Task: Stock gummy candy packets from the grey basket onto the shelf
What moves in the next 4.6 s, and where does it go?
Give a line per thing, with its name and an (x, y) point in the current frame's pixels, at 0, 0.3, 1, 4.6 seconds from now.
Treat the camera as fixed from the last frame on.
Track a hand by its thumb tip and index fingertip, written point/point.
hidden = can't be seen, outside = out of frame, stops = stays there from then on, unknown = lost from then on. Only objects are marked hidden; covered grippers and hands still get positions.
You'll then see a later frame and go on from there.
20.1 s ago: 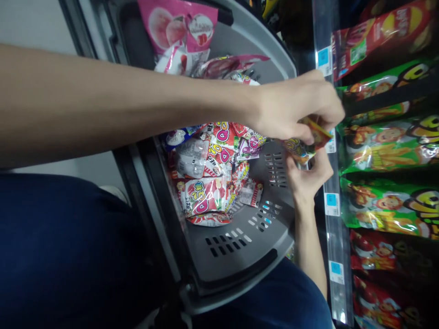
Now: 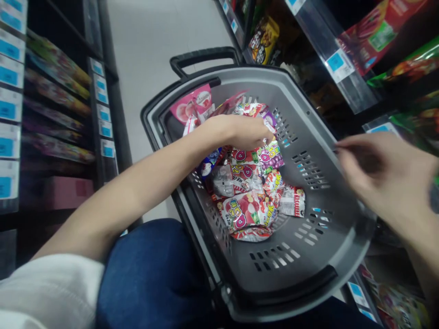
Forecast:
grey shopping basket: (261, 187) (261, 187) (261, 187) (268, 175)
purple grape gummy packet: (270, 154) (267, 149) (279, 132) hidden
left hand: (259, 142)/(261, 149) (260, 142)/(261, 146) (269, 127)/(277, 118) (209, 165)/(212, 173)
right hand: (338, 153)/(327, 146) (261, 160)/(269, 142) (273, 144)/(287, 117) unknown

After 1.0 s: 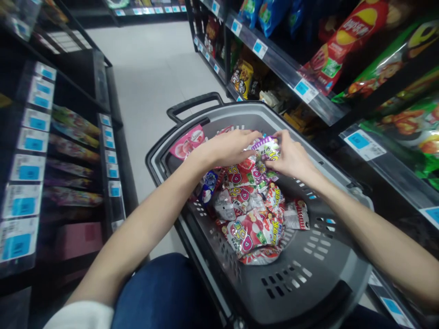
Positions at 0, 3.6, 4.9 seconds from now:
grey shopping basket: (261, 210) (262, 194) (207, 93)
left hand: (254, 151)/(261, 141) (205, 195)/(210, 201) (172, 92)/(172, 98)

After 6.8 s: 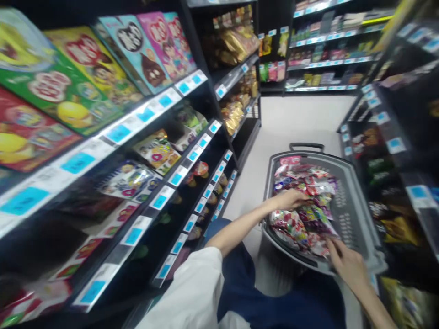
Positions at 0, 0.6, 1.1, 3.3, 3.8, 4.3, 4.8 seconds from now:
grey shopping basket: (317, 208) hidden hidden (310, 192) (310, 196) (309, 201) (306, 202)
purple grape gummy packet: (318, 220) (273, 160) (194, 116) (189, 136) (182, 140) (183, 136) (208, 118)
left hand: (305, 202)/(308, 205) (270, 160)/(268, 164) (189, 119)/(190, 122) (191, 138)/(185, 146) (183, 145)/(174, 134) (192, 133)/(177, 134) (258, 136)/(254, 142)

